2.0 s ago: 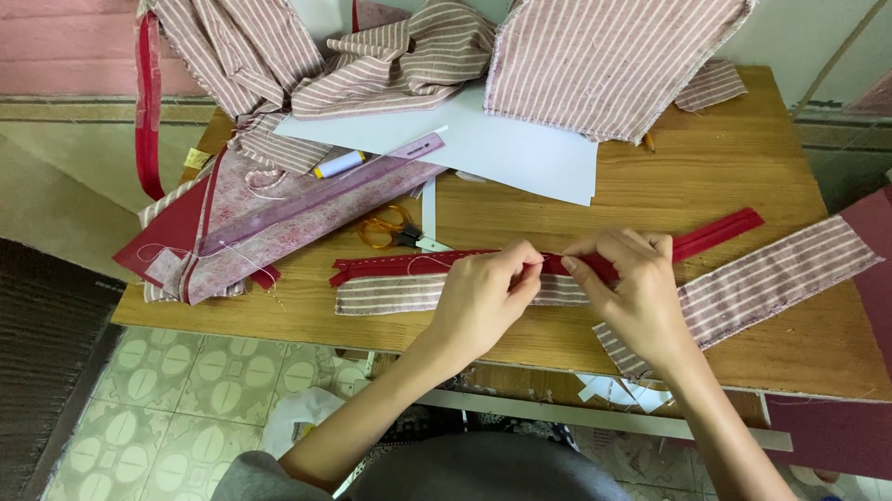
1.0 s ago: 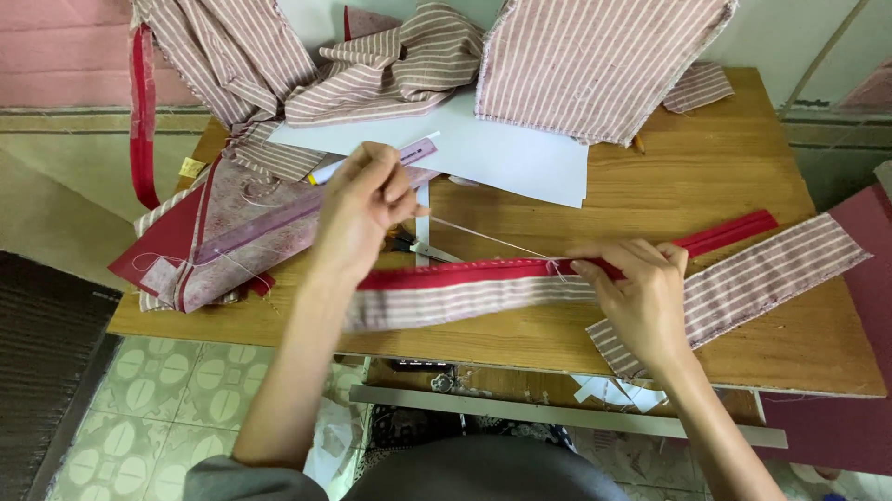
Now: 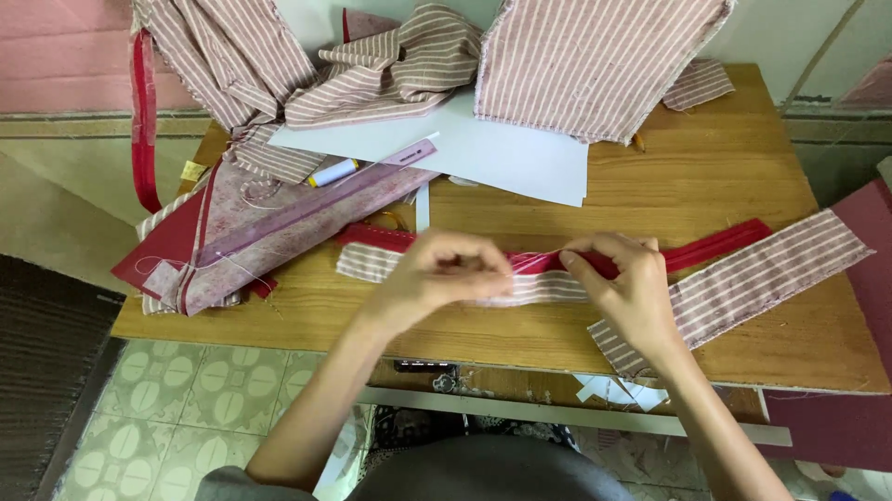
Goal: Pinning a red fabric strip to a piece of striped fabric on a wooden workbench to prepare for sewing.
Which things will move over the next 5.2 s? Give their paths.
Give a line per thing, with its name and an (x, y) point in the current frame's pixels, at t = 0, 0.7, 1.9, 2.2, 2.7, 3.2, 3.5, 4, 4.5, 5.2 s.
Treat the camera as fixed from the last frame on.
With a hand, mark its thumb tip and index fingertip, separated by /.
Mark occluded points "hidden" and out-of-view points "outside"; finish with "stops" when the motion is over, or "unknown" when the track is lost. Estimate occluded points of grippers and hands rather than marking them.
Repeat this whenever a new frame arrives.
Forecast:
red zipper strip stitched to striped fabric: (537, 274) (547, 274) (534, 282) (531, 293) (542, 282) (557, 259) (550, 262) (549, 267) (546, 274) (540, 274)
sewing needle with white thread: (509, 277) (281, 162) (541, 264) (545, 269) (555, 258) (224, 171) (379, 180) (545, 256) (544, 262) (479, 200)
left hand: (514, 289)/(515, 293) (265, 167)/(293, 144) (536, 266)/(533, 262) (548, 276)/(543, 261) (549, 261)/(547, 261) (225, 173)/(227, 172) (371, 207)/(375, 194) (537, 269)/(538, 273) (533, 272)/(541, 265) (468, 182)/(493, 189)
right hand: (567, 259)/(564, 255) (600, 260)/(594, 250) (565, 265)/(559, 266) (554, 271)/(549, 267) (554, 259)/(547, 264) (597, 242)/(592, 235) (576, 249)/(572, 245) (569, 255)/(568, 248) (566, 264)/(564, 262) (573, 263)/(578, 258)

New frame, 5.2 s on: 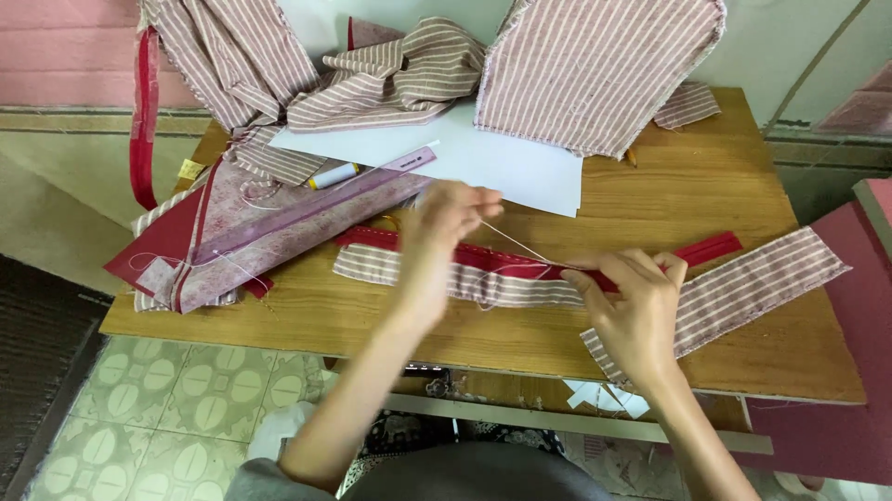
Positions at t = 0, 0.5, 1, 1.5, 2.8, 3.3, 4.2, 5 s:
red zipper strip stitched to striped fabric: (537, 280) (542, 282) (540, 284) (539, 283) (547, 296) (559, 268) (572, 276) (574, 278)
sewing needle with white thread: (481, 206) (278, 138) (550, 257) (543, 257) (573, 276) (417, 218) (596, 270) (588, 262)
left hand: (471, 188)/(494, 195) (264, 146)/(287, 129) (543, 252)/(540, 257) (538, 251)/(539, 257) (562, 280)/(570, 272) (411, 223)/(432, 172) (585, 282)/(587, 282) (579, 259)/(568, 264)
right hand: (569, 269)/(573, 265) (589, 274)/(588, 268) (587, 279)/(585, 273) (580, 274)/(580, 271) (571, 275)/(572, 272) (598, 258)/(597, 250) (608, 271)/(613, 267) (596, 284)/(597, 278)

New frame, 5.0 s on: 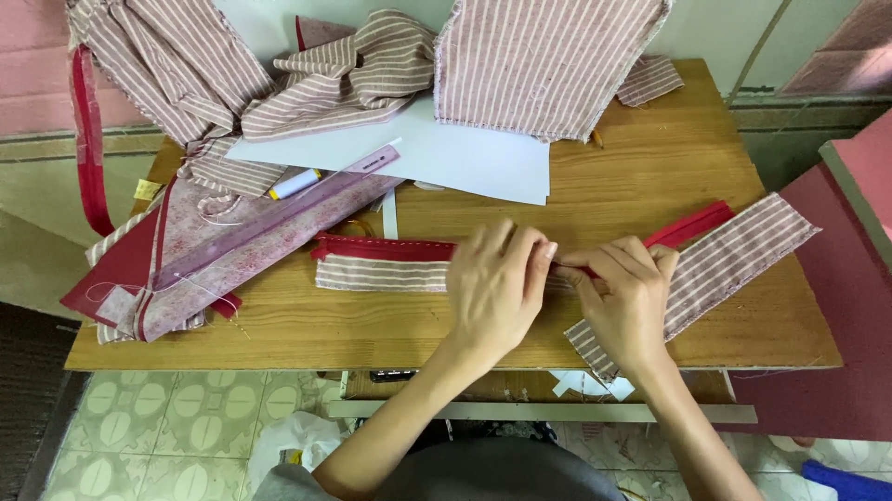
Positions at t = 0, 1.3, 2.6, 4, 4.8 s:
red zipper strip stitched to striped fabric: (544, 267) (512, 283) (512, 286) (537, 271) (532, 277)
sewing needle with white thread: (555, 250) (465, 215) (526, 259) (541, 266) (533, 263)
left hand: (545, 248)/(536, 254) (454, 214)/(475, 216) (516, 253)/(524, 239) (529, 279)/(533, 276) (529, 275)/(525, 259)
right hand: (567, 271)/(568, 265) (558, 269)/(552, 268) (538, 266)/(540, 266) (566, 258)/(563, 251) (557, 276)/(551, 268)

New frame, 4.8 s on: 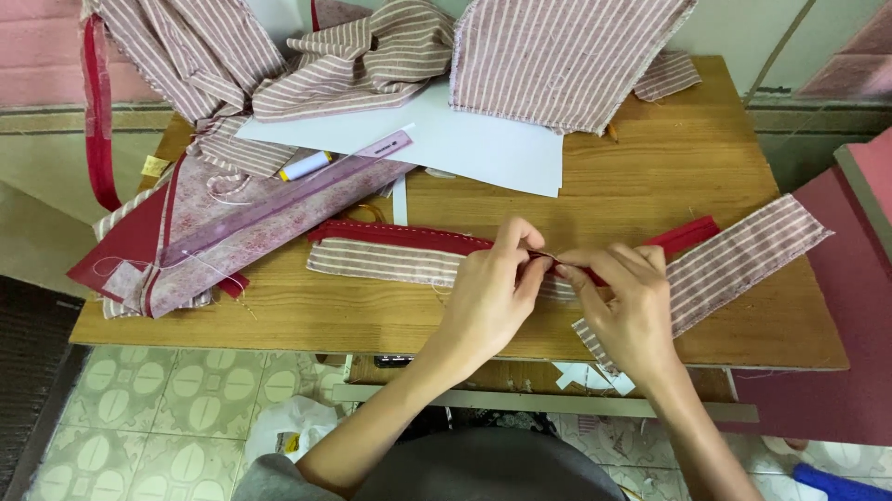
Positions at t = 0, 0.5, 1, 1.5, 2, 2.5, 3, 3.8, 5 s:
red zipper strip stitched to striped fabric: (544, 270) (520, 284) (525, 280) (532, 279) (532, 284) (539, 281) (532, 265) (554, 268) (539, 282)
sewing needle with white thread: (545, 256) (488, 189) (329, 118) (549, 254) (548, 259) (560, 263) (406, 163) (563, 254) (562, 255)
left hand: (540, 268)/(538, 251) (469, 169)/(496, 184) (332, 117)/(337, 119) (540, 249)/(541, 256) (545, 253)/(549, 259) (551, 267)/(555, 255) (400, 167)/(408, 165) (555, 265)/(554, 264) (554, 264)/(559, 265)
right hand: (567, 270)/(562, 262) (562, 275)/(557, 276) (572, 274)/(566, 262) (577, 267)/(571, 257) (573, 264)/(570, 258) (570, 263)/(563, 255) (585, 256)/(582, 247) (590, 255)/(587, 250) (573, 265)/(585, 252)

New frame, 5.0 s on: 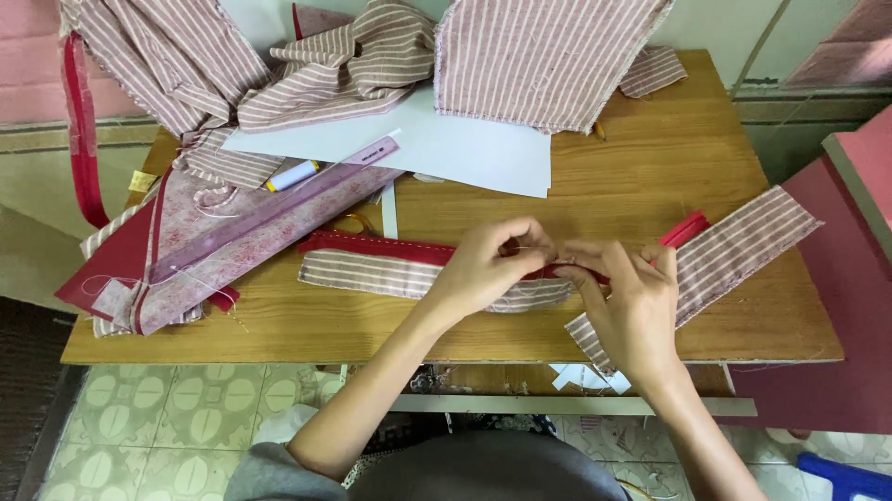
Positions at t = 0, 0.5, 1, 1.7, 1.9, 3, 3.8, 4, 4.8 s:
red zipper strip stitched to striped fabric: (530, 283) (524, 266) (519, 274) (520, 287) (517, 287) (522, 305) (523, 294) (523, 292) (528, 289)
sewing needle with white thread: (552, 255) (464, 172) (560, 223) (333, 103) (501, 204) (578, 272) (396, 150) (303, 152) (591, 269)
left hand: (544, 264)/(549, 264) (466, 162)/(474, 176) (554, 246)/(556, 246) (338, 107)/(346, 106) (507, 202)/(508, 201) (558, 272)/(572, 268) (381, 159)/(394, 165) (300, 153)/(309, 158) (579, 285)/(581, 281)
right hand: (563, 264)/(575, 251) (586, 254)/(577, 248) (568, 255)/(568, 247) (589, 268)/(585, 264) (596, 264)/(587, 263) (591, 281)/(592, 273) (606, 265)/(600, 278) (603, 274)/(602, 266) (613, 277)/(620, 272)

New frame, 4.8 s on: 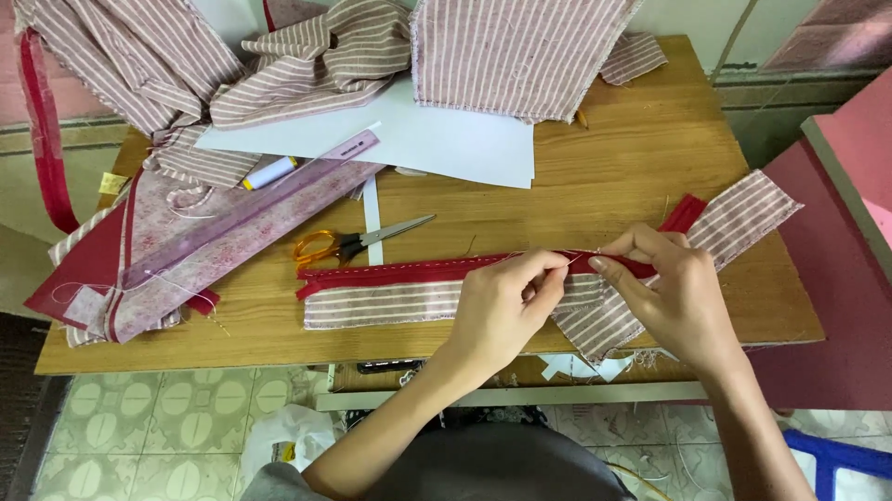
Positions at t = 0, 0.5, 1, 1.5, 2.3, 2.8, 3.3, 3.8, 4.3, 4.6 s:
red zipper strip stitched to striped fabric: (513, 281) (510, 283) (511, 266) (513, 259) (511, 263) (514, 270) (511, 287) (513, 285) (516, 288) (515, 294)
sewing needle with white thread: (574, 259) (569, 260) (566, 251) (566, 251) (565, 255) (562, 244) (286, 73) (550, 247) (558, 260) (564, 261)
left hand: (562, 276)/(564, 271) (559, 275)/(561, 272) (548, 260)/(564, 259) (549, 263)/(564, 257) (549, 267)/(557, 252) (564, 248)/(568, 254) (283, 77)/(298, 80) (544, 248)/(551, 246) (554, 251)/(563, 255) (554, 258)/(564, 258)
right hand: (596, 266)/(603, 261) (594, 267)/(596, 261) (589, 260)/(592, 256) (581, 261)/(584, 258) (570, 268)/(575, 264) (572, 260)/(577, 266) (589, 273)/(584, 266) (582, 269)/(580, 267) (583, 268)/(578, 265) (578, 271)/(571, 268)

